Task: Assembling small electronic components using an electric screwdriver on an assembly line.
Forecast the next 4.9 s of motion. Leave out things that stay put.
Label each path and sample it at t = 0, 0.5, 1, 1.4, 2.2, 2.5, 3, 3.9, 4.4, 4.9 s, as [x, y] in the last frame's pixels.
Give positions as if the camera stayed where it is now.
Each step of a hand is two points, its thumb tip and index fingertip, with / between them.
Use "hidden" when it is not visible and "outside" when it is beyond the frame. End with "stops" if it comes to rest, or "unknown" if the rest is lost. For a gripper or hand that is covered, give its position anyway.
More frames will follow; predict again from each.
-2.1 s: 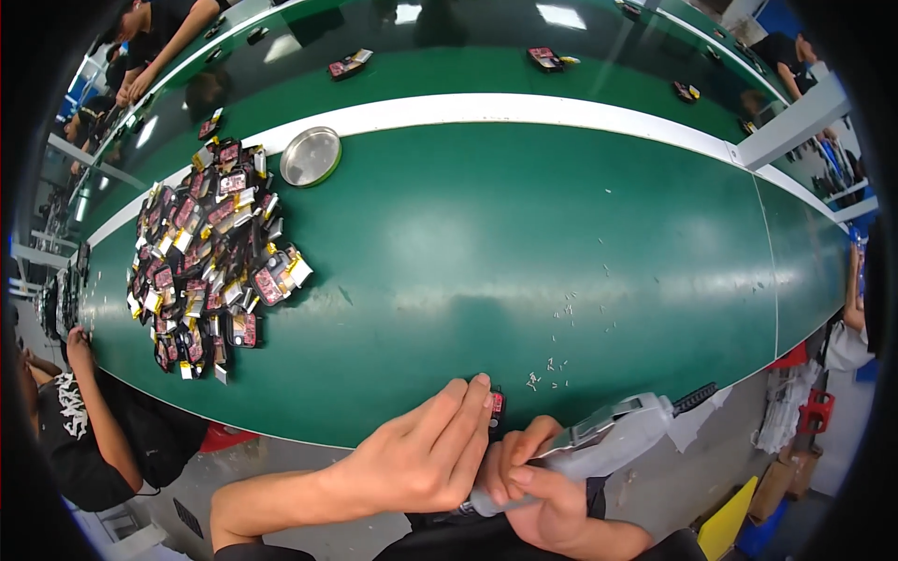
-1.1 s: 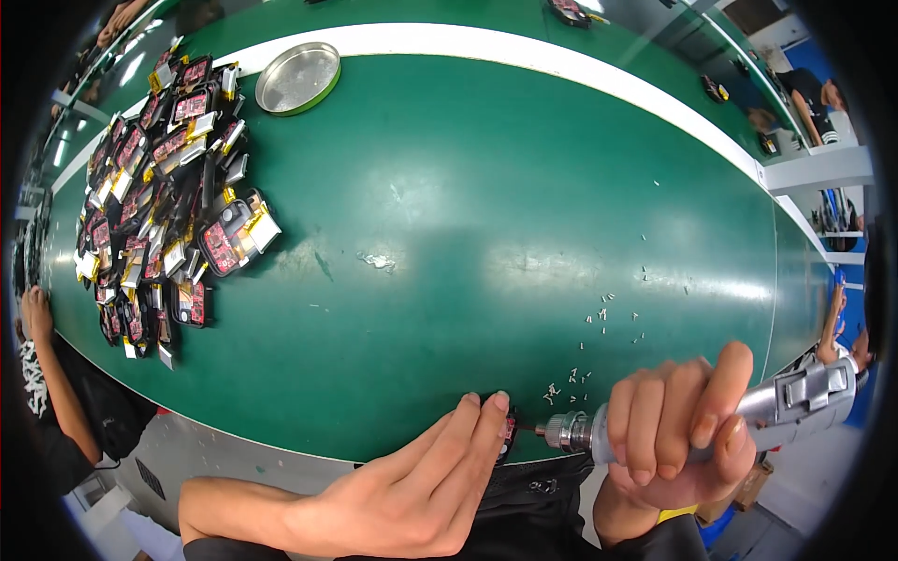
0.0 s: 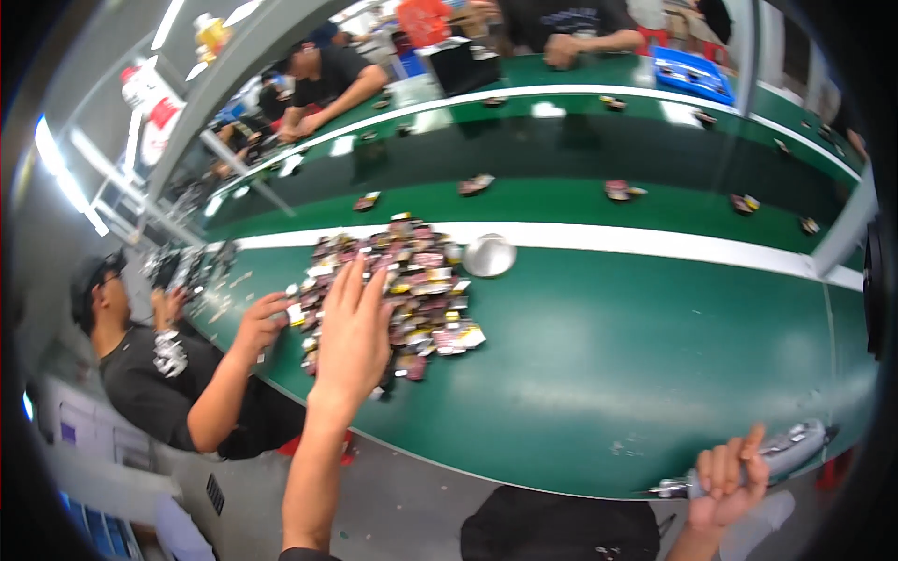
silver electric screwdriver: [751, 466] [743, 463] [739, 462] [721, 472] [719, 481] [720, 476] [717, 472] [718, 462] [731, 438] [718, 452]
black module with red circuit board: [366, 202] [366, 202] [366, 202] [366, 202] [366, 202] [366, 202] [366, 202] [366, 202] [366, 202] [322, 180]
left hand: [382, 307]/[380, 272] [658, 355]/[676, 338] [559, 405]/[561, 401] [571, 493]/[571, 489] [588, 498]/[590, 507] [595, 495]/[602, 505] [594, 491]/[597, 499] [512, 441]/[522, 426] [300, 230]/[289, 219] [301, 220]/[300, 218]
right hand: [754, 449]/[751, 451] [739, 459]/[734, 457] [737, 459]/[732, 457] [758, 461]/[750, 457] [754, 465]/[744, 468] [760, 459]/[749, 462] [755, 450]/[744, 456] [747, 446]/[740, 445] [738, 433]/[735, 424] [735, 431]/[732, 430]

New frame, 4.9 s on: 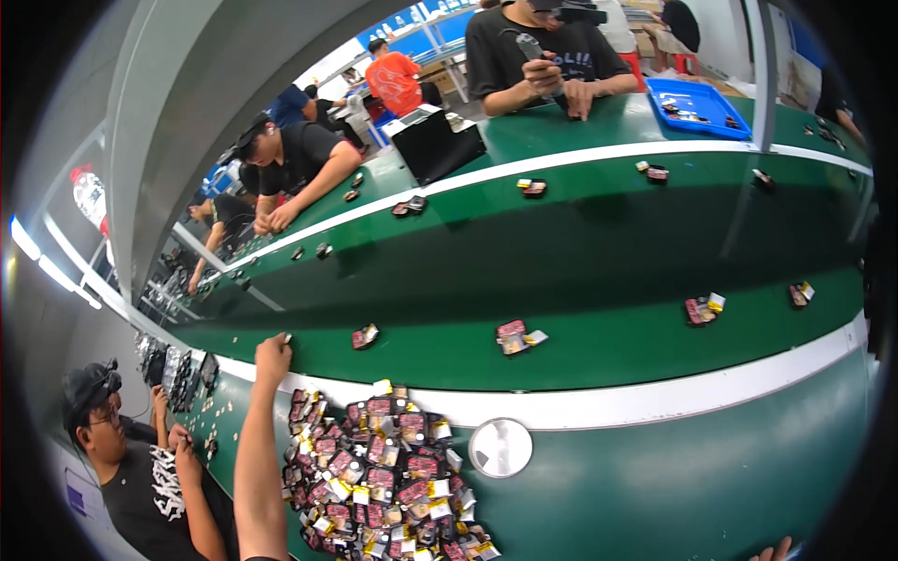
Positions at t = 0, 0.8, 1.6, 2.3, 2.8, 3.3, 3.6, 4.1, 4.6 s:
black module with red circuit board: [285, 341] outside outside outside outside outside outside stops
left hand: [283, 345]/[281, 341] outside outside outside outside outside outside stops

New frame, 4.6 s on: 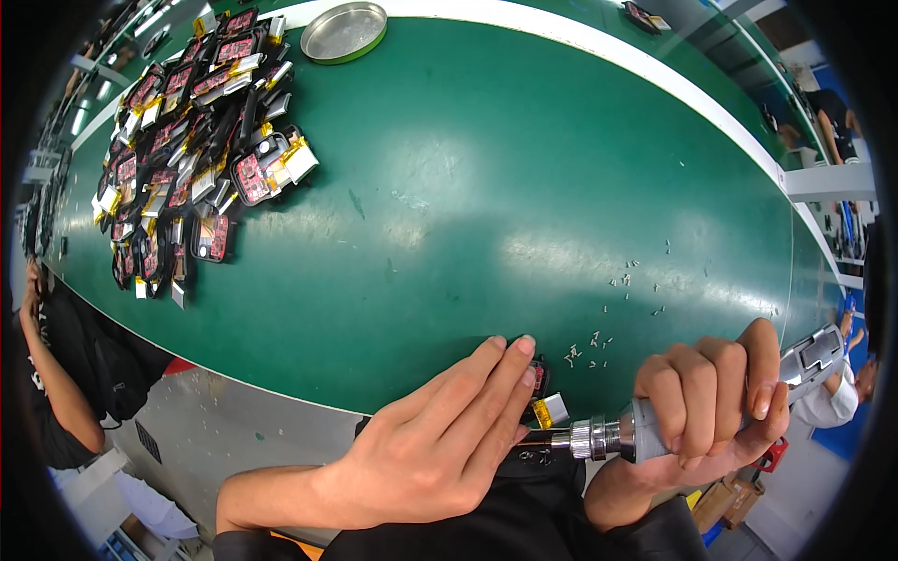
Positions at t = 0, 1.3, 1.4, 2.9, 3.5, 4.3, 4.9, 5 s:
silver electric screwdriver: [716, 411] [712, 408] [711, 408] [732, 380] [736, 438] [716, 369] [726, 377] [725, 376]
left hand: [498, 420]/[513, 373] [498, 417]/[513, 370] [498, 417]/[513, 370] [515, 405]/[509, 377] [485, 403]/[514, 358] [362, 202]/[378, 130] [560, 216]/[569, 213] [518, 234]/[530, 225]
right hand: [788, 385]/[757, 398] [789, 390]/[759, 399] [788, 390]/[758, 399] [767, 399]/[738, 390] [644, 477]/[655, 453] [726, 355]/[715, 357] [724, 372]/[717, 373] [725, 370]/[717, 371]

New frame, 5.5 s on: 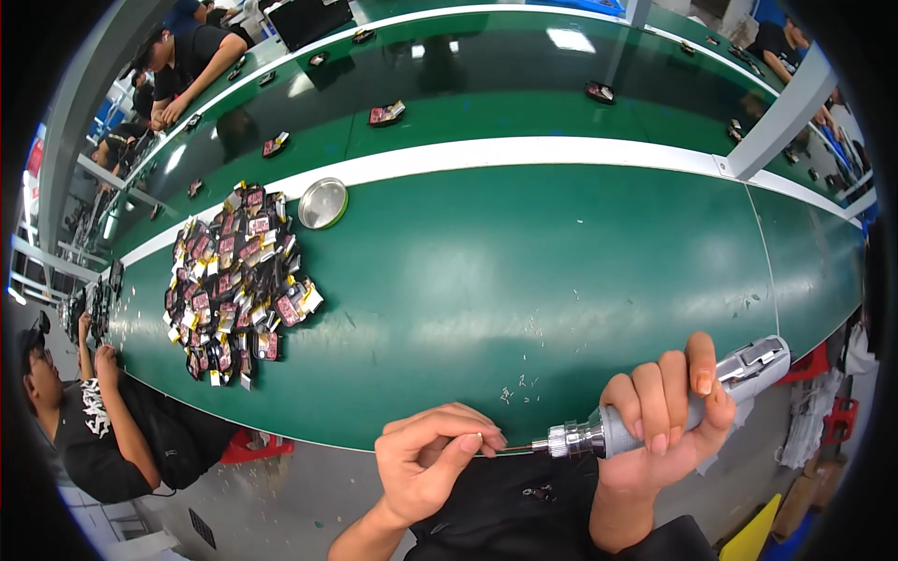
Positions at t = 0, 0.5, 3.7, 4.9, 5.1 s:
silver electric screwdriver: [668, 411] [658, 419] [714, 339] [702, 359] [707, 368]
bunch of black and red modules: hidden hidden [231, 178] [416, 115] [534, 158]
left hand: [479, 432]/[490, 428] [493, 449]/[506, 449] [234, 139]/[232, 154] [419, 112]/[411, 97] [548, 155]/[542, 149]
right hand: [719, 381]/[706, 385] [711, 392]/[695, 393] [727, 331]/[720, 322] [701, 340]/[694, 345] [707, 354]/[700, 359]

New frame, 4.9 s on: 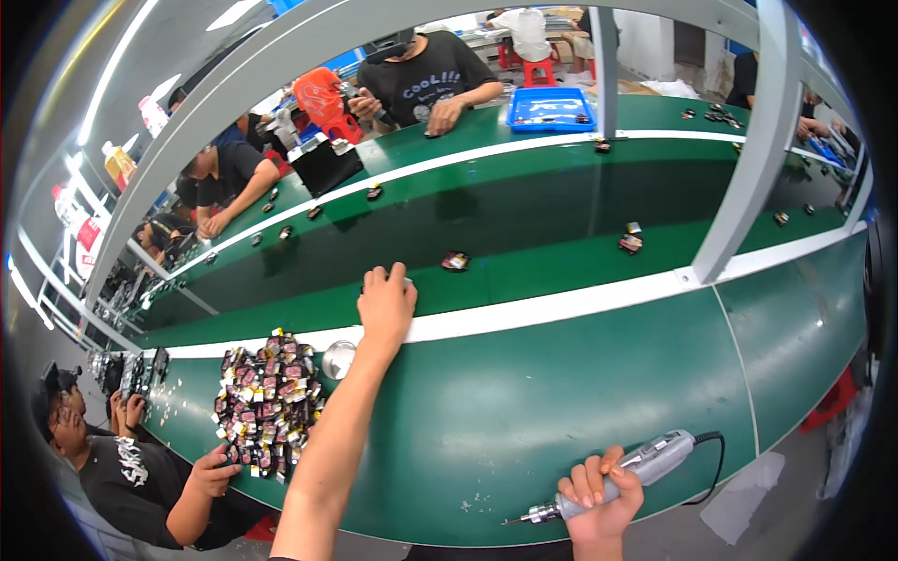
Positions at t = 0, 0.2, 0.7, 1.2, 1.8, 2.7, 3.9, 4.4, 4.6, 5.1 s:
silver electric screwdriver: [617, 480] [627, 485] [654, 508] [664, 499] [638, 515] [484, 549] [502, 554] [503, 559] [509, 559] [516, 559]
bunch of black and red modules: [406, 286] [485, 328] [630, 409] [625, 435] stops
black module with red circuit board: [455, 261] [455, 261] [455, 261] [432, 268] [426, 462] [415, 502] [418, 493] stops
left hand: [406, 286]/[399, 274] [494, 326]/[488, 323] [653, 458]/[660, 433] [445, 282]/[424, 255] [431, 481]/[432, 452] [417, 519]/[409, 499] [409, 506]/[411, 489] [412, 506]/[415, 491] [411, 501]/[413, 490] [408, 499]/[415, 486]
right hand: [618, 464]/[609, 469] [627, 473]/[618, 478] [664, 491]/[656, 494] [670, 487]/[664, 486] [657, 496]/[649, 503] outside/[457, 559] outside outside outside outside

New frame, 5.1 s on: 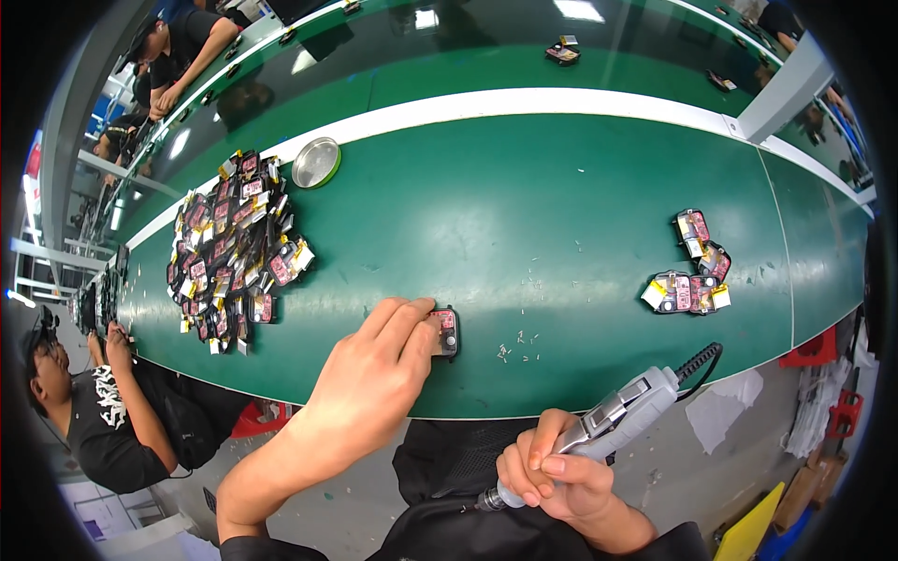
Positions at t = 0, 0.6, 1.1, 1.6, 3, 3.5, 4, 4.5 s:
silver electric screwdriver: [589, 436] [561, 424] [550, 423] [603, 364] [577, 352] [592, 361] stops
black module with red circuit board: [443, 332] [460, 342] [467, 371] [472, 377] stops
left hand: [418, 352]/[431, 328] [433, 360]/[446, 333] [442, 410]/[450, 367] [443, 402]/[448, 372] [468, 409]/[450, 373] stops
right hand: [551, 463]/[542, 461] [512, 440]/[506, 437] [495, 437]/[492, 428] [644, 358]/[619, 373] [612, 315]/[611, 340] [635, 319]/[627, 345] [632, 322]/[624, 348] [637, 313]/[631, 341]

